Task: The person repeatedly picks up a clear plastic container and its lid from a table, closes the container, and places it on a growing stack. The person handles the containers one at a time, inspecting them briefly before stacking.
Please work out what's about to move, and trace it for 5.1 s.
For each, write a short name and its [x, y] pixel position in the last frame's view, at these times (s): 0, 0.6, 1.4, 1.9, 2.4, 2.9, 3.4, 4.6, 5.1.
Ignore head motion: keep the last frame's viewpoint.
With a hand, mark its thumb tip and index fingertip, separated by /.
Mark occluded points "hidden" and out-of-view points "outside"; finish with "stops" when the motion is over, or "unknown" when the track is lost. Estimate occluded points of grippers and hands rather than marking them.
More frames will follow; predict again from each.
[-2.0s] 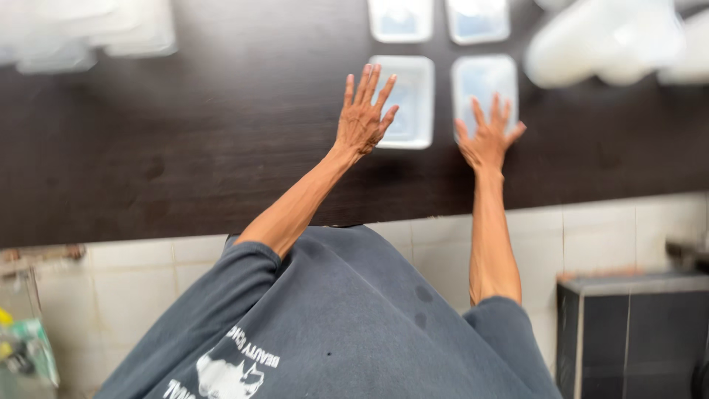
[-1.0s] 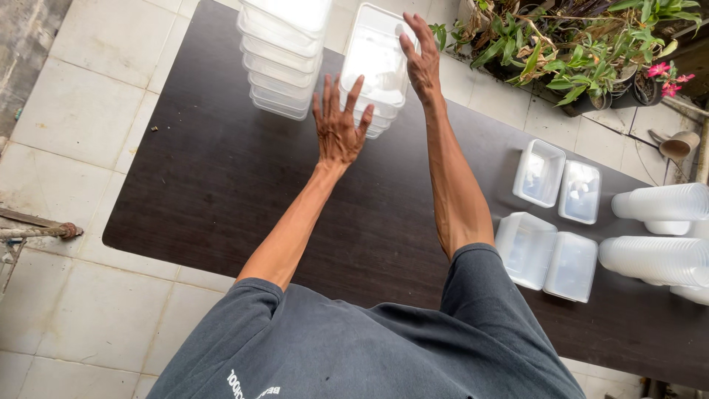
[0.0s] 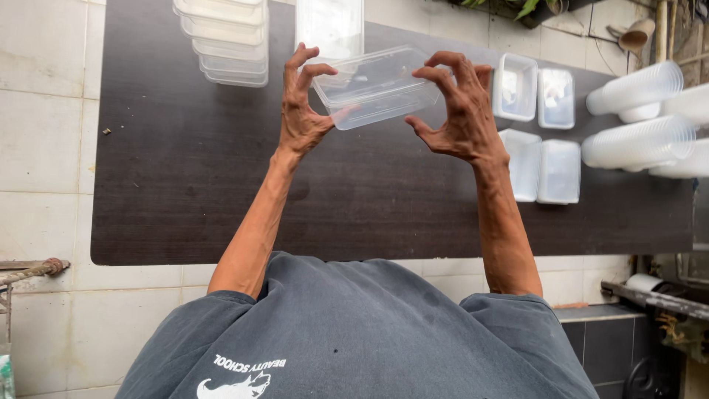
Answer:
clear rectangular plastic container: [377, 93] [411, 129] [435, 133] [423, 134] [419, 141] [383, 140] [393, 135] [368, 150] [373, 164]
clear rectangular plastic lid: [372, 75] [408, 108] [432, 111] [423, 127] [418, 128] [380, 138] [402, 132] [355, 151] [449, 157]
left hand: [358, 111]/[333, 73] [387, 148]/[369, 105] [419, 170]/[405, 128] [407, 165]/[396, 136] [395, 171]/[384, 120] [336, 124]/[378, 112] [407, 177]/[379, 127] [323, 133]/[355, 109] [338, 142]/[370, 130]
right hand: [410, 120]/[417, 77] [432, 146]/[451, 113] [439, 176]/[440, 151] [476, 142]/[476, 96] [442, 160]/[454, 117] [388, 188]/[391, 179] [440, 154]/[421, 119] [338, 216]/[343, 181] [504, 206]/[483, 176]

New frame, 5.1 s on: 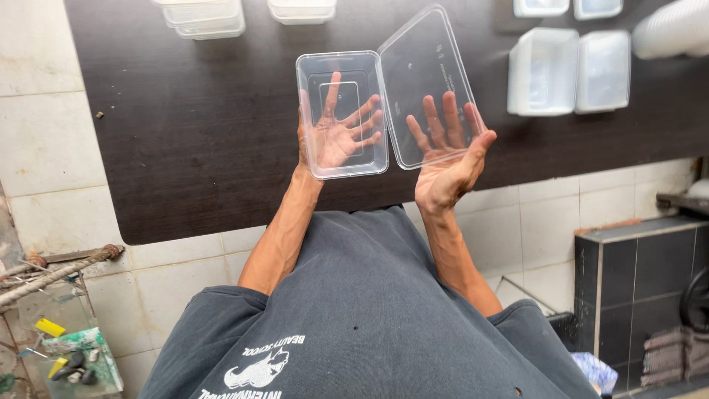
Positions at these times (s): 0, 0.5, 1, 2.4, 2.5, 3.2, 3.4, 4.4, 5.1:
clear rectangular plastic container: [342, 114] [438, 124] [550, 110] [581, 67] [594, 63] [529, 53] [498, 68] [415, 69] [415, 69]
clear rectangular plastic lid: [430, 89] [468, 133] [557, 106] [556, 54] stops
left hand: [299, 96]/[335, 74] [369, 94]/[409, 87] [443, 85]/[479, 82] [468, 55]/[490, 46] [481, 52]/[485, 39] [460, 77]/[452, 46] [451, 83]/[430, 56] outside outside
right hand: [493, 140]/[467, 106] [518, 174]/[499, 152] [602, 145]/[589, 136] [556, 86]/[552, 70] [543, 86]/[543, 65] [497, 81]/[517, 54] [484, 86]/[503, 61] outside outside

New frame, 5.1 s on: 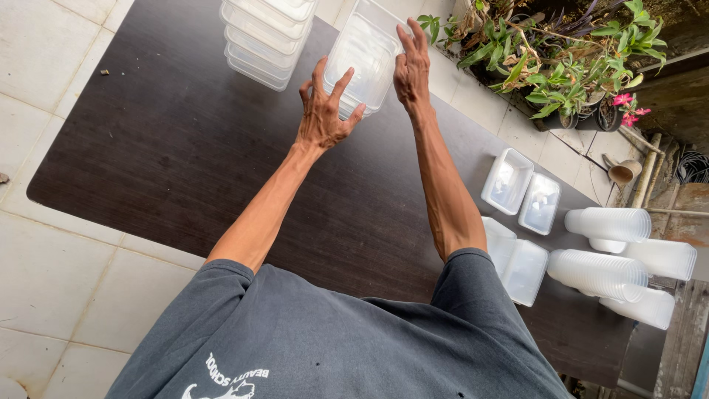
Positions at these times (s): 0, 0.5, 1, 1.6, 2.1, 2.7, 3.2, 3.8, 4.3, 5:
clear rectangular plastic container: [364, 60] [375, 97] [392, 172] [400, 198] [394, 197] [402, 203] [415, 221] [429, 220] [394, 202] [410, 211]
clear rectangular plastic lid: [368, 53] [377, 93] [393, 169] [403, 183] [397, 183] [411, 193] [417, 208] [437, 206] [401, 205] [429, 215]
left hand: [363, 109]/[352, 69] [347, 105]/[347, 92] [349, 143]/[365, 149] [359, 185]/[363, 159] [363, 209]/[361, 167] [395, 224]/[390, 183] [385, 228]/[387, 163] [387, 216]/[369, 149] [336, 178]/[362, 141] [402, 241]/[390, 188]
right hand: [403, 56]/[397, 25] [422, 117]/[419, 94] [424, 191]/[424, 197] [421, 212]/[452, 194] [419, 217]/[444, 189] [398, 226]/[417, 181] [448, 222]/[491, 159] [453, 235]/[469, 197] [393, 247]/[395, 246] [423, 242]/[416, 201]

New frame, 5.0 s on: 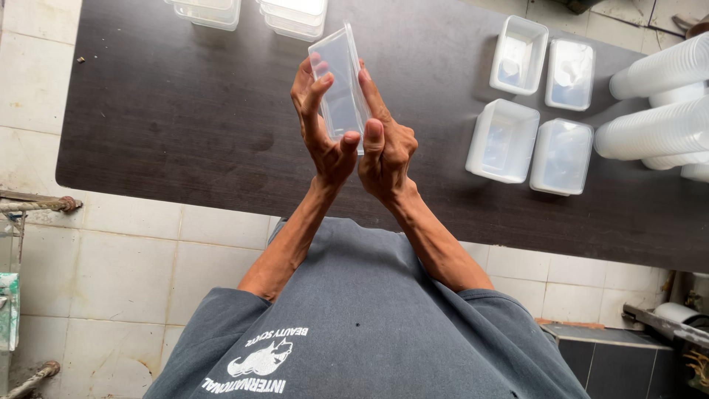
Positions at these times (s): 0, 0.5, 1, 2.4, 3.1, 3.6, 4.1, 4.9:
clear rectangular plastic container: [337, 89] [347, 105] [377, 131] [487, 187] [505, 177] [527, 156] [505, 150] [491, 137]
clear rectangular plastic lid: [357, 86] [352, 104] [374, 133] [555, 176] [552, 155] stops
left hand: [357, 136]/[330, 81] [283, 93]/[316, 56] [315, 103]/[357, 82] [473, 145]/[491, 155] [494, 141]/[496, 141] [514, 126]/[486, 112] [485, 133]/[483, 110] [410, 133]/[402, 116]
right hand: [374, 127]/[363, 88] [321, 178]/[327, 124] [355, 198]/[356, 169] [572, 194]/[568, 189] [565, 186]/[561, 188] [548, 172]/[553, 156] [517, 162]/[527, 147] [509, 143]/[525, 127]

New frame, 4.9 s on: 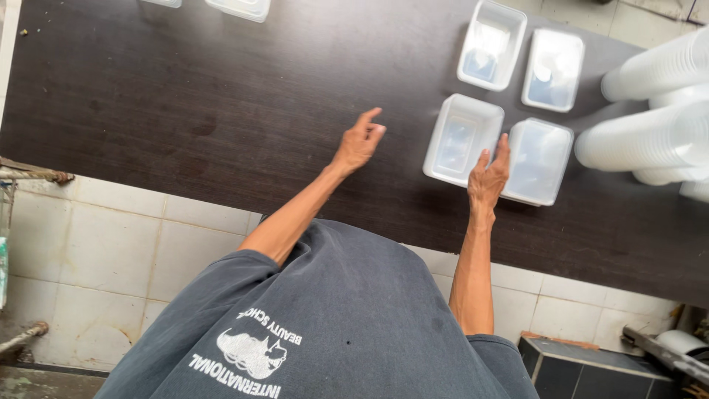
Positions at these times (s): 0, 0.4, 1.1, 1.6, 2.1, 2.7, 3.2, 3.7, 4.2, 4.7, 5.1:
clear rectangular plastic container: [464, 140] [456, 126] stops
clear rectangular plastic container: hidden outside outside outside [285, 52] [283, 67] [281, 73] [268, 69] [281, 86] [274, 90] [253, 92]
clear rectangular plastic lid: hidden outside outside outside [280, 36] [278, 51] [276, 55] [261, 51] [277, 68] [267, 70] [249, 80]
left hand: [381, 129]/[376, 110] [247, 57]/[224, 28] [264, 4]/outside [264, 19]/outside [278, 76]/[256, 41] [270, 91]/[251, 55] [260, 100]/[244, 62] [255, 88]/[238, 54] [267, 112]/[250, 70] [280, 120]/[262, 81] [201, 66]/[246, 60]
right hand: [488, 147]/[508, 131] [399, 37]/[404, 21] outside outside [329, 61]/[321, 25] [331, 77]/[328, 40] [329, 103]/[343, 69] [322, 109]/[334, 86] [321, 105]/[328, 60] [301, 113]/[300, 79] [289, 124]/[278, 100]

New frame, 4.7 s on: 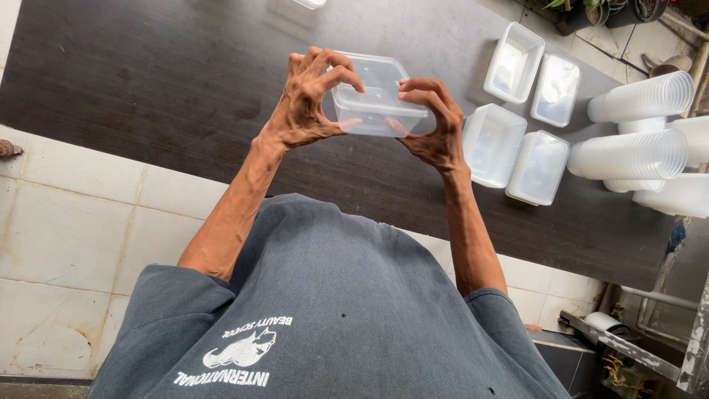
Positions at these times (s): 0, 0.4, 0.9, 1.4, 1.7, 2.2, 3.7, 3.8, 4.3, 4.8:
clear rectangular plastic container: [377, 102] [362, 103] [343, 104] [344, 84] [343, 77] [345, 98] [334, 88] [336, 91] [372, 122] [369, 133]
clear rectangular plastic lid: [374, 82] [362, 91] [344, 101] [362, 85] [362, 70] [350, 96] [335, 89] [336, 92] [395, 125] [412, 139]
left hand: [360, 129]/[358, 90] [285, 62]/[316, 58] [305, 84]/[349, 82] [357, 120]/[328, 61] [369, 126]/[339, 76] [326, 112]/[310, 64] [284, 67]/[324, 44] [287, 67]/[328, 46] [364, 92]/[357, 101] [375, 102]/[368, 114]
right hand: [385, 124]/[401, 94] [376, 135]/[387, 114] [366, 149]/[365, 130] [396, 118]/[398, 66] [410, 110]/[390, 74] [290, 104]/[326, 60] [294, 152]/[295, 120] [299, 154]/[301, 123] [439, 148]/[417, 130] [449, 156]/[427, 142]

